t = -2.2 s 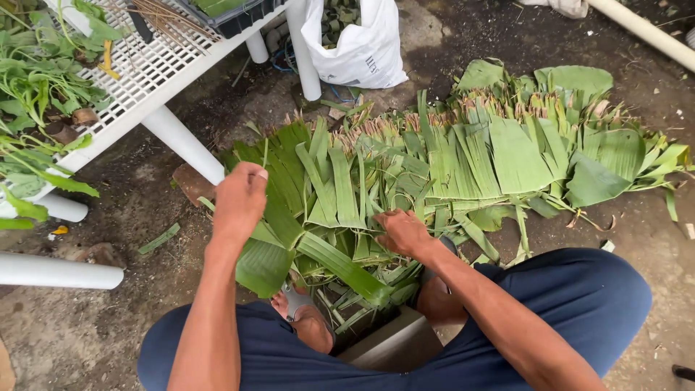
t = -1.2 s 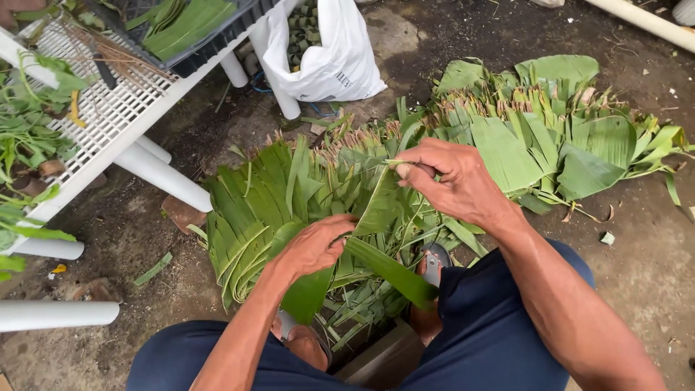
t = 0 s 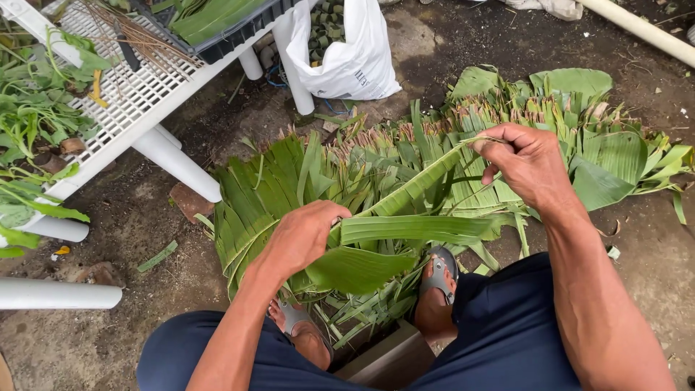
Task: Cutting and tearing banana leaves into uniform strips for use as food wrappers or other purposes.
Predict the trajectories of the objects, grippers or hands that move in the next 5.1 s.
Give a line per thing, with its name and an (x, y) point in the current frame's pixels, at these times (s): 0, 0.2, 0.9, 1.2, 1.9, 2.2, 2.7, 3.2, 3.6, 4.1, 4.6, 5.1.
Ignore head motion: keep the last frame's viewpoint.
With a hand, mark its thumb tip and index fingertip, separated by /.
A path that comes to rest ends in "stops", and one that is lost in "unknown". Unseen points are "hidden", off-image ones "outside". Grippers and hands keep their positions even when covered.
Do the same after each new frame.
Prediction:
long split banana leaf: (364, 228) (362, 225) (359, 212) (366, 197) (334, 167) (297, 202) (294, 210) (299, 211) (300, 214) (292, 214) (300, 218) (302, 218)
left hand: (320, 238)/(350, 222) (315, 229)/(339, 215) (327, 215)/(333, 206) (293, 170)/(302, 181) (228, 170)/(230, 173) (211, 223)/(215, 222) (339, 229)/(362, 253) (350, 234)/(359, 226) (354, 242)/(362, 233) (346, 236)/(355, 228) (369, 255)/(369, 264) (364, 245)/(362, 235)
right hand: (476, 149)/(473, 147) (476, 151)/(471, 147) (493, 151)/(490, 143) (485, 187)/(478, 181) (468, 135)/(458, 126) (412, 229)/(400, 230) (376, 264)/(372, 269) (399, 249)/(392, 243) (376, 262)/(376, 252) (381, 248)/(385, 245) (378, 241)/(377, 235) (383, 237)/(383, 239)

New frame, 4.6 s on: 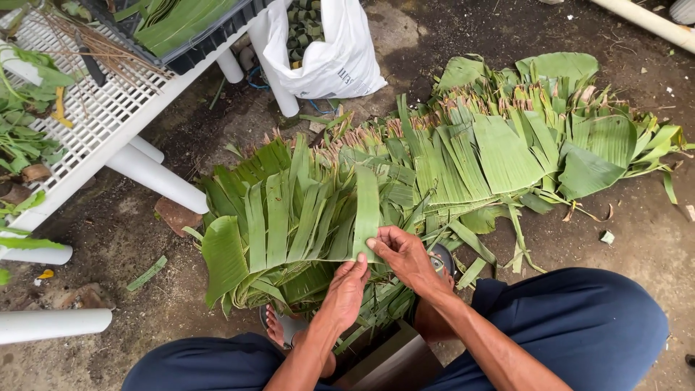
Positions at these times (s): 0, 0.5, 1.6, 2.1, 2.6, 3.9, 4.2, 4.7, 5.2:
long split banana leaf: (288, 228) (289, 229) (292, 231) (288, 231) (286, 234) (272, 238) (272, 238) (277, 235) (278, 234)
bunch of banana leaf strips: hidden hidden hidden hidden hidden hidden hidden (408, 215) (384, 208)
left hand: (362, 260)/(363, 269) (356, 250)/(354, 240) (362, 250)/(352, 241) (361, 250)/(351, 243) (356, 249)/(349, 240) (342, 244)/(345, 240) (330, 244)/(340, 234) (347, 248)/(354, 240) (334, 243)/(347, 248)
right hand: (371, 246)/(369, 239) (375, 242)/(375, 243) (378, 241)/(382, 246) (375, 244)/(377, 249) (445, 163)/(436, 162) (373, 219)/(371, 223) (376, 218)/(372, 220) (404, 205)/(394, 201) (363, 234)/(368, 232)

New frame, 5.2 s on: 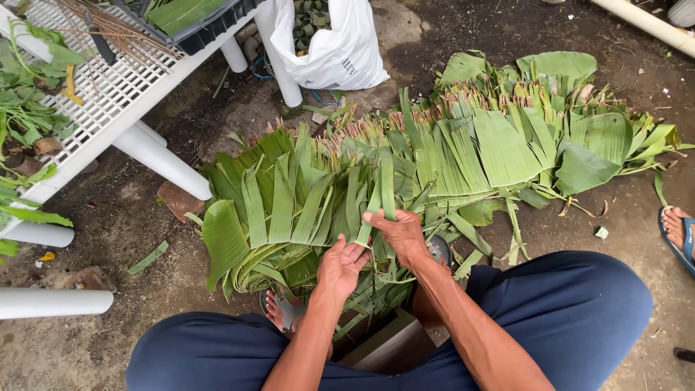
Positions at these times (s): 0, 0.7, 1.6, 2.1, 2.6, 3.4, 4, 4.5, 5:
long split banana leaf: (282, 217) (276, 220) (280, 224) (295, 210) (266, 222) (287, 226) stops
bunch of banana leaf strips: (388, 193) (424, 189) (418, 173) hidden hidden (388, 199) (398, 194) stops
left hand: (337, 228)/(349, 234) (333, 229)/(331, 224) (340, 230)/(347, 226) (347, 214)/(353, 204) (319, 226)/(318, 224) (343, 227)/(350, 219) (353, 226)/(353, 221) stops
right hand: (366, 218)/(371, 217) (421, 187)/(419, 184) (419, 182)/(416, 194) unknown

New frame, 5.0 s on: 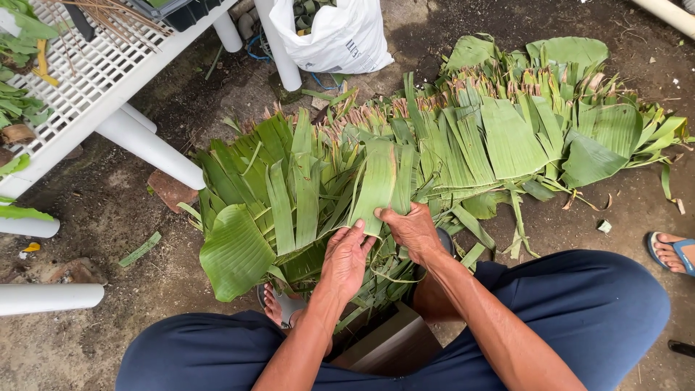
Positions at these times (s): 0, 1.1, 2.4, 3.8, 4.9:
bunch of banana leaf strips: (403, 190) (400, 190) (399, 190) (399, 189) (466, 123)
right hand: (380, 214)/(385, 214) (379, 214)/(382, 215) (377, 213)/(381, 216) (379, 215)/(381, 211) (458, 135)/(461, 141)

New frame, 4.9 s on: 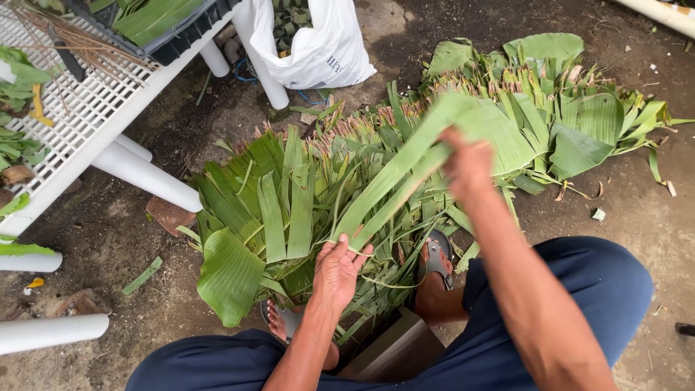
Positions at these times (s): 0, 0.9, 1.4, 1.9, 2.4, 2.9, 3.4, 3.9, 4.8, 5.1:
long split banana leaf: (282, 234) (266, 234) (277, 228) (275, 228) (282, 227) (280, 228) (278, 229) (279, 229) (270, 228) (273, 225)
bunch of banana leaf strips: (451, 125) (418, 180) (403, 181) (444, 172) (396, 192) (387, 198) (384, 201) (384, 202) (559, 149) (405, 195)
left hand: (345, 233)/(347, 231) (326, 233)/(331, 227) (327, 226)/(343, 226) (332, 227)/(350, 228) (345, 227)/(357, 222) (349, 227)/(355, 235) (353, 231)/(352, 231) (352, 232)/(349, 231) (331, 235)/(332, 235) (342, 228)/(342, 231)
right hand: (443, 137)/(447, 143) (413, 187)/(418, 194) (386, 197)/(391, 200) (425, 175)/(427, 181) (385, 210)/(381, 204) (367, 223)/(372, 222) (366, 224)/(372, 227) (363, 225)/(369, 230) (516, 136)/(514, 145) (385, 204)/(392, 219)

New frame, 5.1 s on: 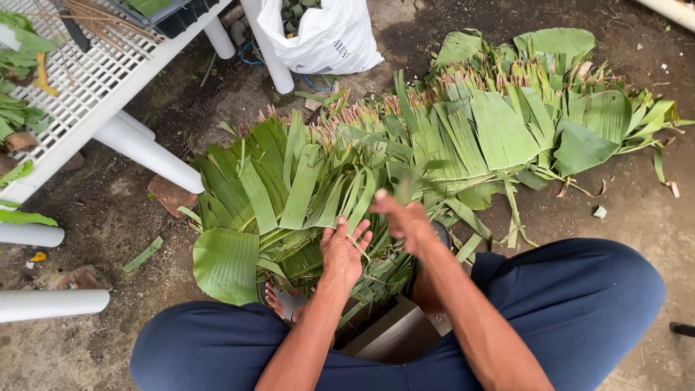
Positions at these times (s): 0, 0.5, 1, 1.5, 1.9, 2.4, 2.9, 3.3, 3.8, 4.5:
bunch of banana leaf strips: (405, 187) (399, 189) (445, 164) (397, 188) (386, 209) (410, 192) (368, 214) (368, 213) (380, 190) (396, 199)
left hand: (341, 218)/(341, 222) (342, 217)/(345, 231) (360, 225)/(357, 232) (350, 233)/(354, 229) (340, 231)/(344, 224) (347, 229)/(353, 221) (342, 220)/(344, 206) (346, 215)/(346, 205) (323, 215)/(331, 213) (322, 206)/(337, 210)
right hand: (385, 195)/(391, 210) (375, 205)/(382, 208) (423, 177)/(418, 180) (386, 197)/(380, 192) (367, 217)/(359, 222) (399, 197)/(387, 202) (353, 228)/(357, 237) (354, 240)/(357, 239) (373, 219)/(374, 221) (384, 203)/(367, 217)

